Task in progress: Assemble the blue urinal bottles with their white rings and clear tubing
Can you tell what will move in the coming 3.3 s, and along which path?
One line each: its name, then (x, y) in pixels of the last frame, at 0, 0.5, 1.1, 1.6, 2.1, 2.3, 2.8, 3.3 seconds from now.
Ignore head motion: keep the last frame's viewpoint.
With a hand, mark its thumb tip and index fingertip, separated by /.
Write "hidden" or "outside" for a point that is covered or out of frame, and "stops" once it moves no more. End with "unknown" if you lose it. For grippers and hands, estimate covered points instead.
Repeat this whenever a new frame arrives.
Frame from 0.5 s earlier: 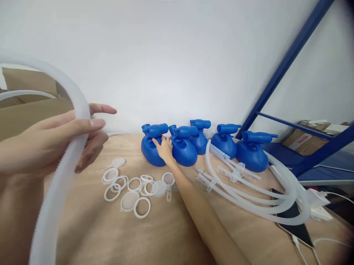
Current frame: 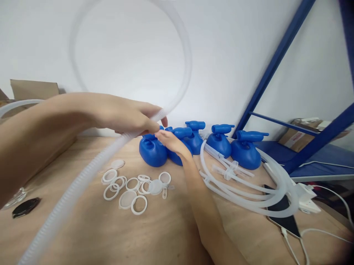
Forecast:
clear corrugated tube: (168, 120) (233, 124) (341, 36) (266, 133) (261, 178) (257, 177) (257, 182) (251, 179)
right hand: (155, 131)/(154, 131) (218, 54)/(193, 63) outside/(352, 54) (309, 124)/(309, 122) (302, 167)/(301, 160) (302, 167)/(305, 161) (294, 169)/(291, 169) (267, 165)/(270, 169)

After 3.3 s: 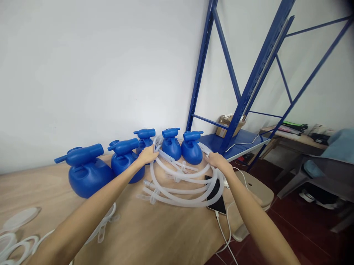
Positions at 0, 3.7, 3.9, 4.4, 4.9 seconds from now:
clear corrugated tube: (194, 175) (179, 190) stops
small white ring: hidden (70, 209) (63, 203) (59, 201) (56, 200)
pile of white rings and lids: (39, 237) (49, 241) (33, 243) (16, 251) outside
left hand: (158, 152)/(157, 149) outside/(80, 224) (31, 253)/(65, 216) unknown
right hand: (204, 158)/(207, 160) outside (90, 236)/(76, 214) (51, 256)/(55, 222) outside

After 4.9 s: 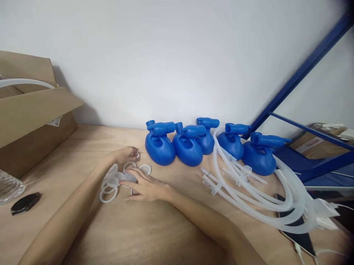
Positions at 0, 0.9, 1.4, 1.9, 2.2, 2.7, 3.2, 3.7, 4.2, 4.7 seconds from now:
blue urinal bottle: (160, 149) (162, 161) (165, 167) (166, 168) stops
blue funnel attachment with clip: (163, 129) (167, 140) (170, 146) (171, 147) (172, 146) (173, 148) (173, 147) (172, 146) stops
small white ring: (137, 155) (138, 138) (139, 144) (139, 150) (139, 151) (140, 154) (141, 149) (139, 148) (138, 148) (135, 151)
white sealing ring: hidden hidden hidden hidden hidden hidden hidden hidden (127, 161) (122, 150)
left hand: (137, 159)/(134, 160) (142, 136)/(141, 136) (146, 144)/(146, 145) (151, 153)/(150, 145) (151, 154)/(152, 148) (153, 158)/(151, 152) (152, 148)/(151, 148) (126, 176)/(129, 167) (127, 173)/(129, 165) (126, 155)/(125, 147)
right hand: (124, 202)/(119, 183) (171, 163)/(173, 150) (175, 161)/(174, 155) (176, 162)/(175, 155) (177, 160)/(176, 156) (178, 159)/(176, 156) (177, 159)/(176, 153) (177, 158)/(175, 152) (175, 157)/(173, 149) (173, 159)/(172, 143)

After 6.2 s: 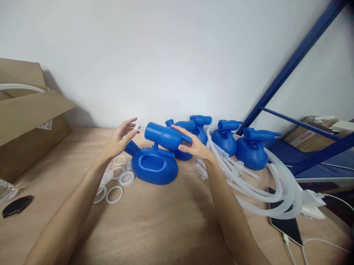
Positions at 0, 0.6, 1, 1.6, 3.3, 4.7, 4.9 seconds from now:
blue urinal bottle: (154, 166) (154, 166) (154, 166) (155, 165) (161, 163) (160, 163) (167, 171)
blue funnel attachment with clip: (165, 137) (169, 145) (166, 142) (105, 145) (120, 149) (110, 134) (134, 143)
small white ring: hidden hidden hidden (127, 146) (135, 145) (134, 145) hidden
white sealing ring: (136, 128) (150, 140) (147, 139) (90, 146) (106, 149) (91, 132) (113, 135)
translucent lid with strap: hidden hidden hidden (96, 169) (96, 169) (81, 120) (99, 116)
left hand: (139, 131)/(137, 118) (153, 152)/(153, 130) (151, 151)/(148, 130) (101, 135)/(95, 145) (118, 145)/(113, 145) (86, 123)/(90, 119) (103, 116)/(108, 118)
right hand: (175, 146)/(169, 125) (184, 150)/(171, 130) (182, 143)/(165, 128) (156, 157)/(150, 148) (162, 156)/(159, 148) (157, 160)/(157, 139) (150, 165)/(150, 139)

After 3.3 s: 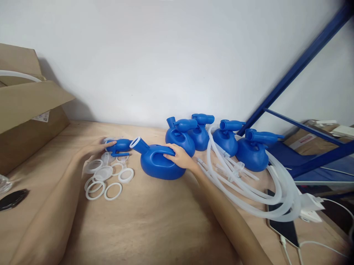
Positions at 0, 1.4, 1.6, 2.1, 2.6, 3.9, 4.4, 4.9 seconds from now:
blue urinal bottle: (162, 162) (162, 162) (171, 172) stops
blue funnel attachment with clip: (119, 146) (110, 130) (135, 140) (174, 141) (180, 136) (165, 155) stops
white sealing ring: (105, 144) (89, 126) (113, 131) (155, 134) (162, 128) (144, 149) (146, 153) (149, 153)
translucent lid with strap: (93, 166) (79, 113) (99, 110) (154, 129) (161, 130) (144, 148) (146, 153) (150, 153)
left hand: (118, 141)/(113, 141) (84, 117)/(89, 112) (103, 110)/(108, 112) (150, 137)/(155, 121) (152, 132)/(157, 143) (158, 141)/(157, 128) (155, 149)/(163, 132) (155, 150)/(157, 134)
right hand: (163, 154)/(160, 146) (158, 158)/(159, 137) (151, 164)/(152, 137) (183, 150)/(178, 134) (185, 140)/(176, 130) (166, 147)/(159, 146) (168, 154)/(176, 119) (167, 149)/(164, 141)

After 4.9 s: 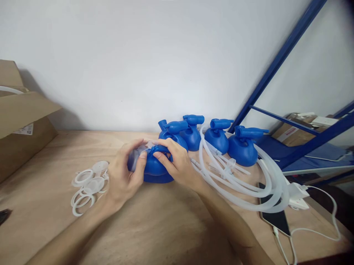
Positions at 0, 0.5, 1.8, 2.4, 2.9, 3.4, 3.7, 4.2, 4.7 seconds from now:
blue urinal bottle: (157, 175) (157, 175) (157, 175) (157, 175) (151, 166) (157, 167) stops
blue funnel attachment with clip: (153, 161) (153, 163) (152, 163) (122, 146) (123, 149) (129, 145) stops
clear corrugated tube: hidden hidden hidden hidden hidden (264, 210) (264, 210) (263, 210) (254, 197)
white sealing ring: (136, 158) hidden hidden (100, 141) (112, 151) hidden hidden hidden hidden
translucent lid with strap: (134, 158) (146, 153) hidden (99, 141) (111, 152) (116, 148) stops
left hand: (143, 154)/(143, 139) (142, 158)/(155, 148) (150, 168)/(153, 168) (115, 143)/(115, 130) (124, 147)/(120, 146) (121, 153)/(121, 147) (122, 152)/(122, 143) (157, 182)/(160, 174) (200, 176)/(200, 168)
right hand: (155, 152)/(151, 145) (155, 156)/(146, 149) (154, 165)/(158, 164) (155, 160)/(149, 146) (156, 160)/(153, 149) (183, 163)/(182, 155) (191, 165)/(190, 168) (196, 174)/(183, 161) (182, 160)/(184, 159)

